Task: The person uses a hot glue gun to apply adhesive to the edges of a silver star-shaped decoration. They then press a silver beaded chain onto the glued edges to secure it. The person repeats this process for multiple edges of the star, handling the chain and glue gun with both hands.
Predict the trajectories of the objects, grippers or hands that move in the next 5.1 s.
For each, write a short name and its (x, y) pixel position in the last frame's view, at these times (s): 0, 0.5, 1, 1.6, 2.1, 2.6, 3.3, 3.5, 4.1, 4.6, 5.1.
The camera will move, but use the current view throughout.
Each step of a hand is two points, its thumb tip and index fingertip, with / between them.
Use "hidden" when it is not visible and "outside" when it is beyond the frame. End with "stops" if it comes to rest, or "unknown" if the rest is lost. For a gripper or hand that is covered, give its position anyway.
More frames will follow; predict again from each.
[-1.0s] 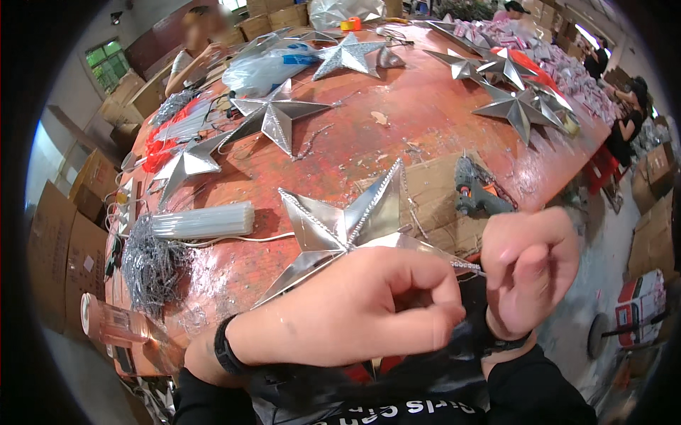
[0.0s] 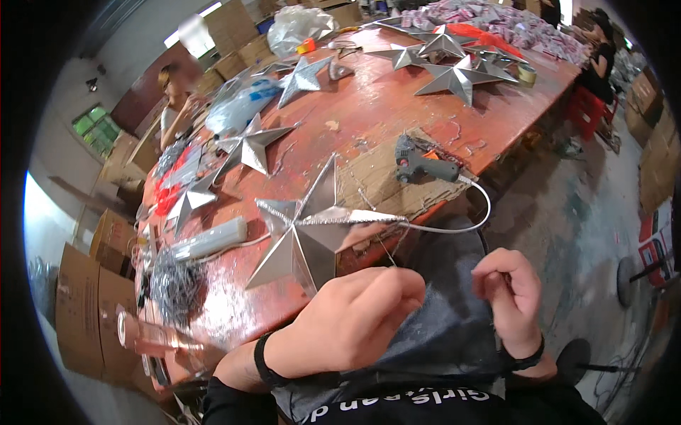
dark gray hot glue gun: (424, 165) (424, 165) (424, 165) (420, 162) (445, 105) (371, 231) (354, 227) (362, 228) (345, 233) (383, 266) (391, 285)
left hand: (409, 311)/(411, 296) (402, 353)/(397, 344) (413, 360)/(412, 354) (372, 339)/(366, 332) (389, 322)/(394, 311) (388, 304)/(395, 301) (391, 301)/(398, 296) (391, 299)/(398, 295) (392, 297)/(400, 292) (390, 292)/(398, 286) (390, 285)/(397, 279)
right hand: (486, 273)/(477, 274) (401, 368)/(411, 355) (432, 340)/(440, 334) (432, 176)/(431, 150) (447, 144)/(454, 108) (401, 311)/(390, 217) (381, 302)/(377, 214) (396, 300)/(381, 213) (351, 289)/(388, 215) (408, 291)/(408, 237) (425, 278)/(416, 255)

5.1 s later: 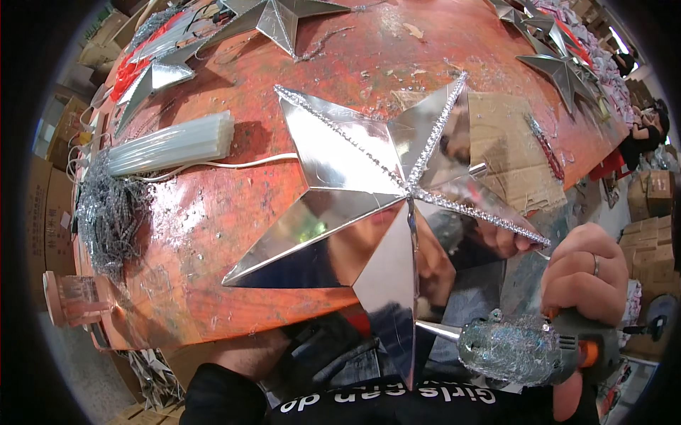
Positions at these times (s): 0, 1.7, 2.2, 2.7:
dark gray hot glue gun: (529, 351) (550, 141) (537, 168) (537, 168)
left hand: (416, 269)/(422, 262) (383, 285)/(389, 274) (266, 352)/(275, 343) (142, 250)/(134, 239)
right hand: (545, 335)/(549, 304) (546, 172)/(560, 139) (596, 232)/(608, 205) (602, 251)/(602, 231)

